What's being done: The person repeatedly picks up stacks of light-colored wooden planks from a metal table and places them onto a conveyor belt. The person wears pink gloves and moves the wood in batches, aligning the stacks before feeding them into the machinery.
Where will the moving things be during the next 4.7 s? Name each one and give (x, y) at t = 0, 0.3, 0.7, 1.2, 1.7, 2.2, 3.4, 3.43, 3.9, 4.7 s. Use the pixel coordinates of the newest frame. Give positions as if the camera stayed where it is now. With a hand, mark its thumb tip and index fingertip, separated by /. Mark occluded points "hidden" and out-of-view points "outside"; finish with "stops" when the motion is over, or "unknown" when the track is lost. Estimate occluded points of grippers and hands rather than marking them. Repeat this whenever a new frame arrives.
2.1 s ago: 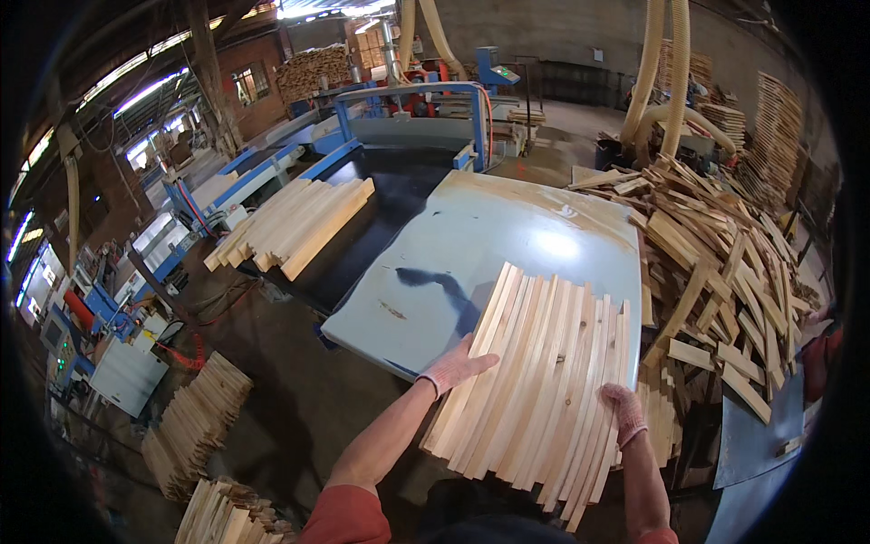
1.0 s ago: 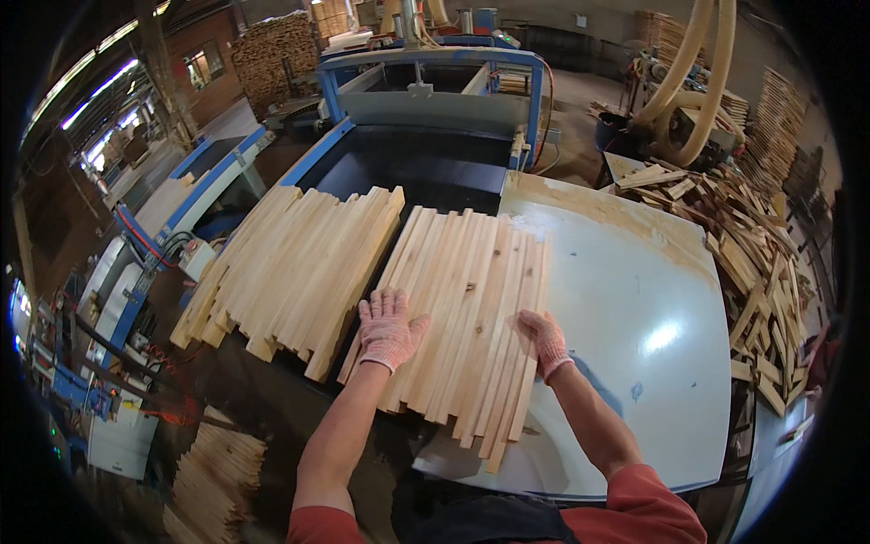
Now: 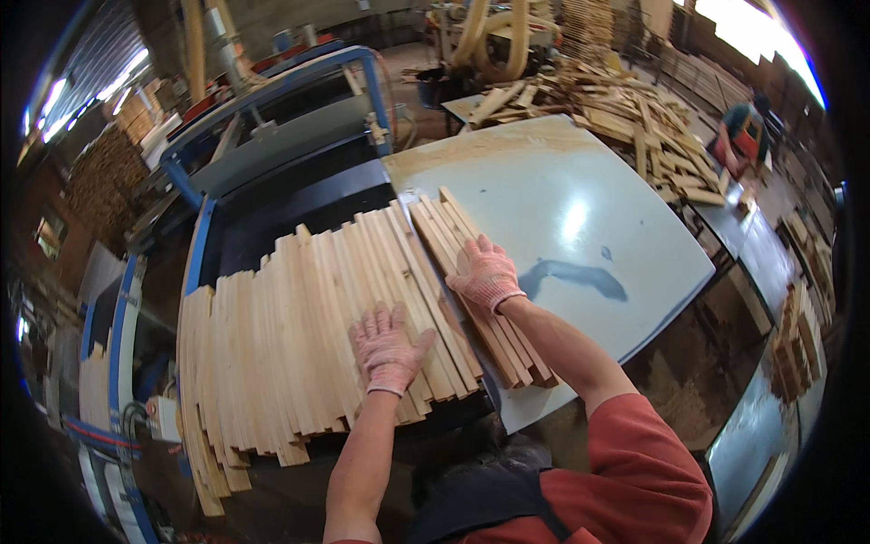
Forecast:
batch of light wooden planks: (398, 306) (416, 303) (411, 304) (354, 329) (354, 331) (286, 194) (286, 194) (286, 194) (286, 194) hidden
small bundle of wooden planks: (483, 290) (502, 276) stops
single wooden plank: hidden hidden hidden hidden hidden hidden (411, 222) (412, 218) (450, 266) (479, 286)
left hand: (431, 331)/(397, 302) (427, 335)/(392, 307) (398, 345)/(371, 315) (226, 409)/(196, 399) (175, 432)/(151, 426) (314, 474)/(329, 465) (373, 515)/(382, 518) (373, 512)/(381, 515) (366, 479)/(368, 483) (392, 480)/(407, 473)
right hand: (454, 280)/(473, 244) (480, 265)/(500, 233) (436, 285)/(446, 270) (443, 290)/(444, 297) (446, 280)/(453, 281) (468, 285)/(461, 294) (421, 244)/(436, 246) (423, 245)/(437, 248) (484, 328)/(504, 334) (532, 310)/(556, 280)

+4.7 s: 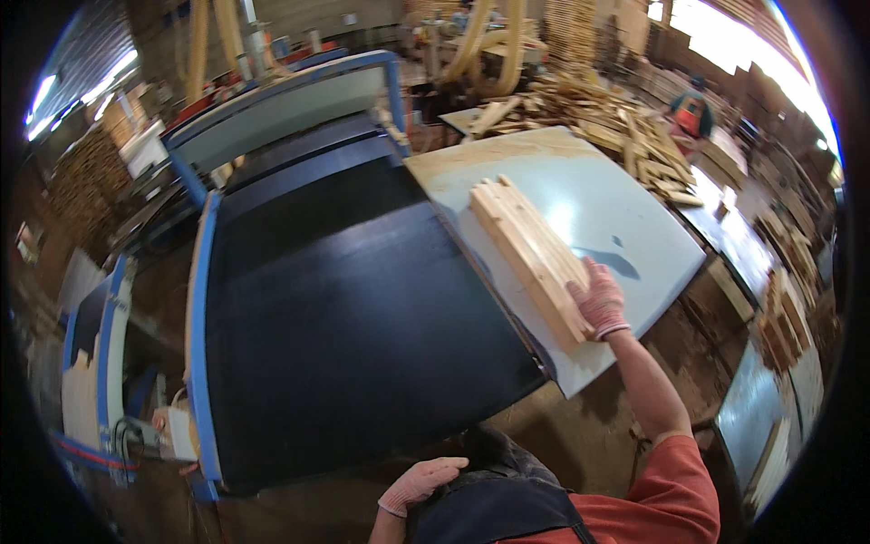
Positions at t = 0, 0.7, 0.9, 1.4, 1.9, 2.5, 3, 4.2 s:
small bundle of wooden planks: (534, 258) (519, 269) (469, 296) (278, 370) (214, 330) (232, 349) (215, 357) (215, 357)
left hand: (454, 470)/(464, 462) (497, 364)/(473, 333) (489, 354)/(454, 322) (285, 409)/(259, 395) (239, 400)/(206, 382) (275, 434)/(282, 420) outside outside
right hand: (571, 285)/(587, 259) (523, 254)/(533, 259) (475, 289)/(482, 286) (268, 375)/(286, 373) (253, 431)/(255, 415) (358, 476)/(353, 460) (527, 461)/(526, 462) outside

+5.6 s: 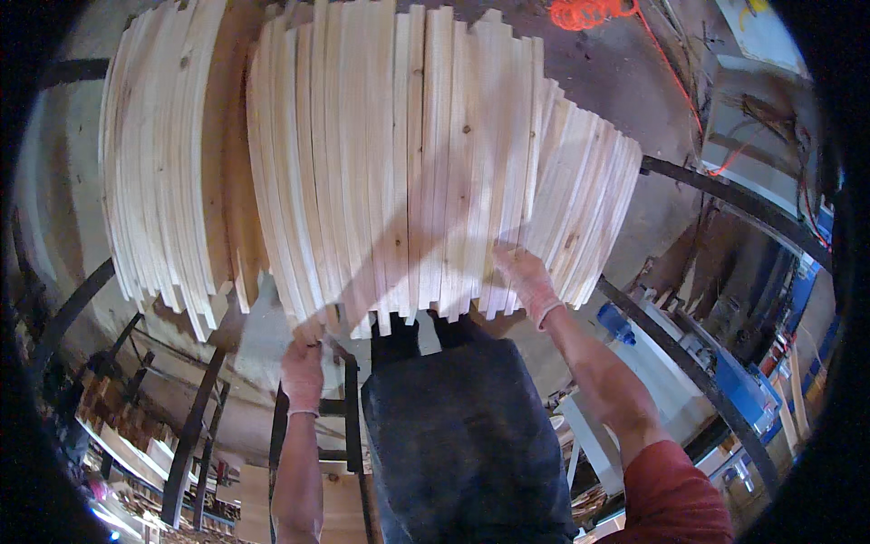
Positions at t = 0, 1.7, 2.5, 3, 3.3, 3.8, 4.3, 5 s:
batch of light wooden planks: (394, 163) (371, 216) (703, 537) (663, 521) (638, 528) (664, 485) (669, 464) (675, 476)
left hand: (320, 344)/(315, 339) (189, 363)/(195, 332) unknown
right hand: (491, 249)/(494, 251) (572, 242)/(566, 236) outside outside outside (636, 516)/(623, 508) (655, 492)/(641, 490) (670, 485)/(669, 485)

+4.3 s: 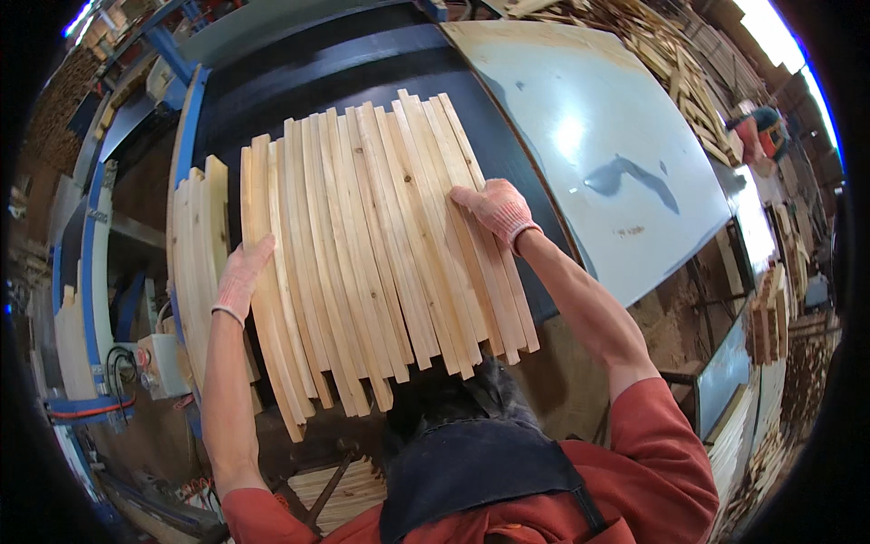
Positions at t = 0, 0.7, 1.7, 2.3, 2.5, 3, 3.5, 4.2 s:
wooden plank with a brown streak: hidden (378, 229) (366, 215) (443, 252) (511, 270) (652, 340) (693, 373) (704, 355)
left hand: (271, 240)/(263, 238) (409, 354)/(377, 301) (418, 373)/(373, 315) (359, 370)/(341, 325) (414, 375)/(398, 331) (583, 399)/(607, 375) (645, 380)/(655, 364) (700, 294)/(695, 297)
right hand: (457, 192)/(480, 209) (422, 147)/(434, 115) (298, 45)/(314, 42) (552, 114)/(542, 104) (631, 166)/(616, 155) (724, 294)/(715, 285) (737, 375)/(734, 371) (719, 407)/(716, 404)

